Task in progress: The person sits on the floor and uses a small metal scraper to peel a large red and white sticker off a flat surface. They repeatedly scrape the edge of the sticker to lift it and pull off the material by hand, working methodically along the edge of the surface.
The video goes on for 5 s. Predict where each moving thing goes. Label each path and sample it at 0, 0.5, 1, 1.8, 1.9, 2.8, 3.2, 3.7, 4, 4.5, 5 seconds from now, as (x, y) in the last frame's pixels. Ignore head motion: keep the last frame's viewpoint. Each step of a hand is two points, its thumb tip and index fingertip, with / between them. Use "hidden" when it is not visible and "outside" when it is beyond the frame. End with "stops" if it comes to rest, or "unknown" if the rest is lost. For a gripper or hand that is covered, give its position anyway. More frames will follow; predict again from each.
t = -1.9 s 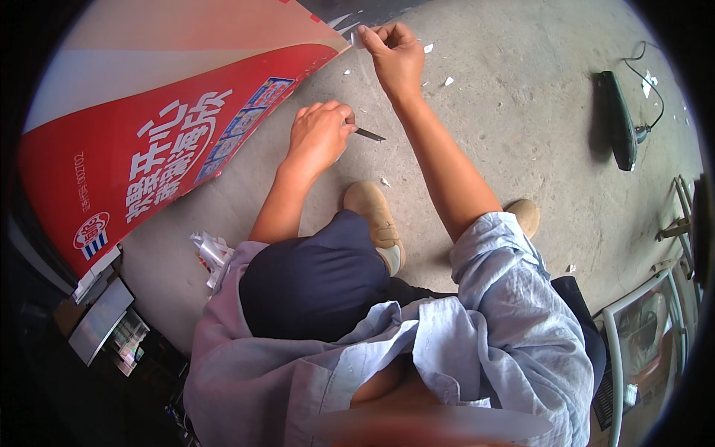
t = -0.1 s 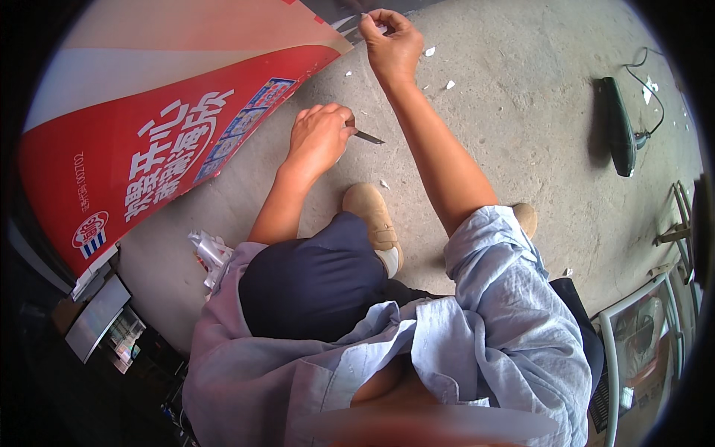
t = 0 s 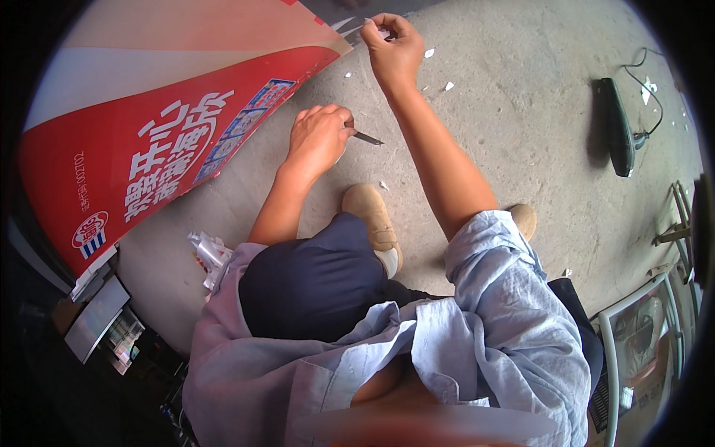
thin dark metal scraper blade: (366, 137) (358, 132) (345, 120) (358, 73) (355, 62) (353, 16) (354, 15) (348, 16) (344, 19) (340, 87) (345, 104)
small white sticker scrap: (383, 34) (371, 72) (390, 70) hidden hidden hidden hidden hidden hidden hidden hidden
left hand: (350, 131)/(346, 127) (342, 125)/(336, 122) (324, 115)/(319, 111) (335, 76)/(328, 76) (331, 64)/(324, 63) (345, 3)/(338, 10) (347, 4)/(340, 10) (339, 6)/(333, 10) (325, 14)/(319, 15) (316, 87)/(307, 86) (321, 106)/(312, 102)
right hand: (367, 26)/(370, 27) (383, 68)/(386, 63) (397, 57)/(400, 75) (378, 65)/(382, 55) (373, 65)/(378, 57) (361, 19)/(370, 16) (361, 19)/(370, 18) (354, 20)/(363, 20) (351, 23)/(360, 21) (342, 32)/(348, 28) (342, 29)/(346, 29)

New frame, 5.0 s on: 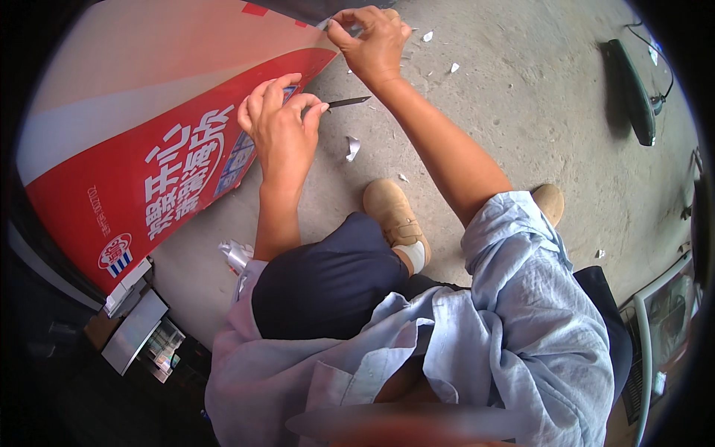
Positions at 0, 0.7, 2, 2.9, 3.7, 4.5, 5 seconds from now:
thin dark metal scraper blade: (347, 102) (344, 101) (353, 56) (348, 19) (343, 30) (337, 90) (342, 94)
left hand: (324, 107)/(314, 104) (321, 105)/(312, 102) (332, 59)/(323, 56) (329, 20)/(323, 23) (343, 11)/(335, 25) (315, 98)/(303, 99) (320, 102)/(310, 103)
right hand: (332, 27)/(337, 26) (329, 42)/(338, 42) (370, 59)/(376, 46) (361, 16)/(372, 14) (351, 30)/(359, 28) (345, 32)/(353, 26) (343, 38)/(351, 35)

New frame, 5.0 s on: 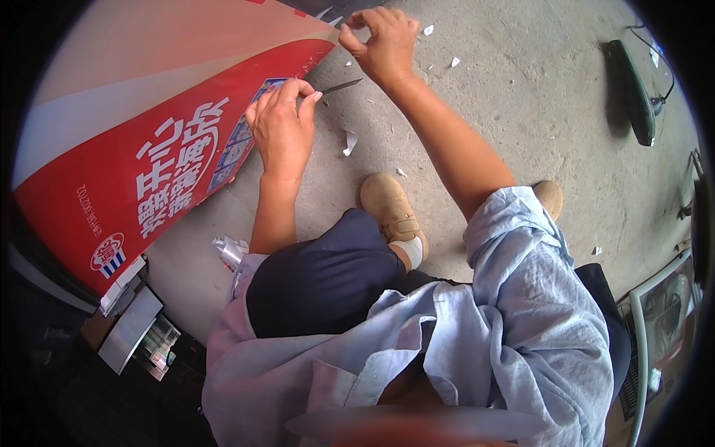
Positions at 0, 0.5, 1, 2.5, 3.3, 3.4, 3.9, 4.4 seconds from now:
thin dark metal scraper blade: (341, 86) (336, 82) (342, 36) (318, 17) (343, 19) (347, 24) (370, 25) (365, 25)
left hand: (318, 94)/(308, 95) (312, 90)/(304, 88) (322, 35)/(320, 25) (314, 10)/(310, 7) (330, 12)/(334, 5) (339, 19)/(335, 6) (347, 38)/(340, 34) (342, 45)/(339, 46)
right hand: (342, 29)/(350, 26) (358, 26)/(381, 37) (358, 40)/(365, 23) (325, 19)/(335, 16) (347, 25)/(356, 20) (355, 31)/(358, 31) (385, 18)/(383, 29) (372, 36)/(364, 48)

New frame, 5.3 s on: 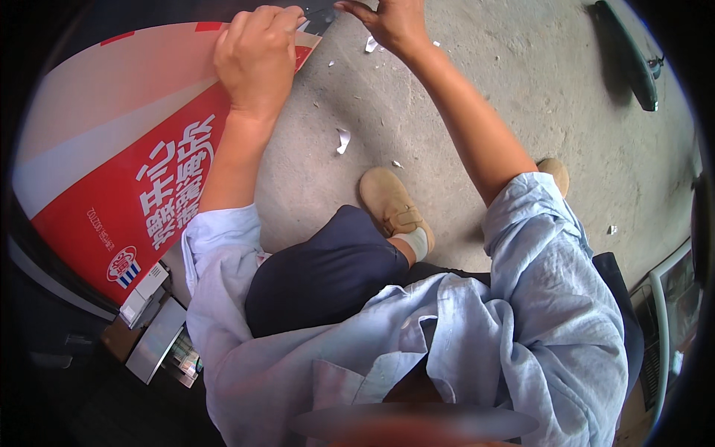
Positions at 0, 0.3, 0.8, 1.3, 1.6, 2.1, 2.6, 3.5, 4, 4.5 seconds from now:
thin dark metal scraper blade: (318, 12) (314, 9) (313, 13) (312, 16) (312, 17) (311, 22) (306, 28) (321, 82) (307, 78) (319, 66)
left hand: (302, 18)/(297, 13) (293, 16)/(294, 9) (286, 14)/(282, 16) (294, 12)/(291, 20) (296, 12)/(294, 20) (297, 10)/(296, 18) (289, 21)/(287, 30) (299, 95)/(294, 95) (291, 94)/(288, 96) (313, 85)/(304, 86)
right hand: outside (329, 4)/outside (323, 0)/outside (325, 16)/(328, 14) (327, 17)/(330, 12) (324, 23)/(324, 17) (321, 28)/(319, 24) (334, 43)/(337, 41) (322, 31)/(325, 36) (319, 57)/(328, 70)

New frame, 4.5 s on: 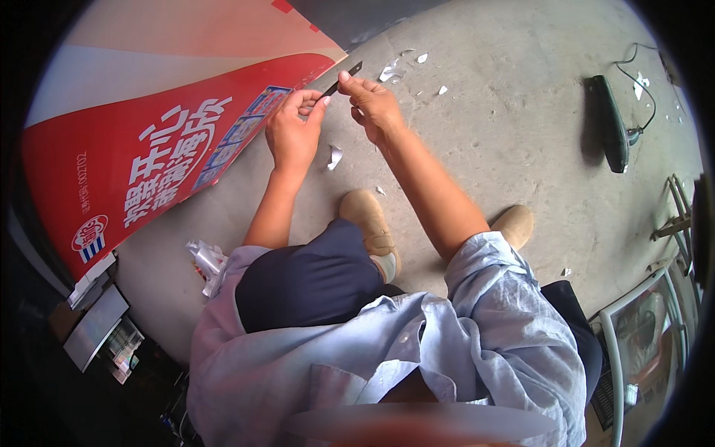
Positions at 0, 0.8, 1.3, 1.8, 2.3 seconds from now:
thin dark metal scraper blade: (340, 82) (362, 72) (454, 109) (465, 135) (464, 131)
left hand: (328, 98)/(317, 97) (344, 88)/(344, 87) (438, 98)/(434, 83) unknown
right hand: (339, 73)/(341, 88) (412, 68)/(425, 55) (473, 109)/(469, 106) (465, 139)/(468, 131) (613, 105)/(608, 89)

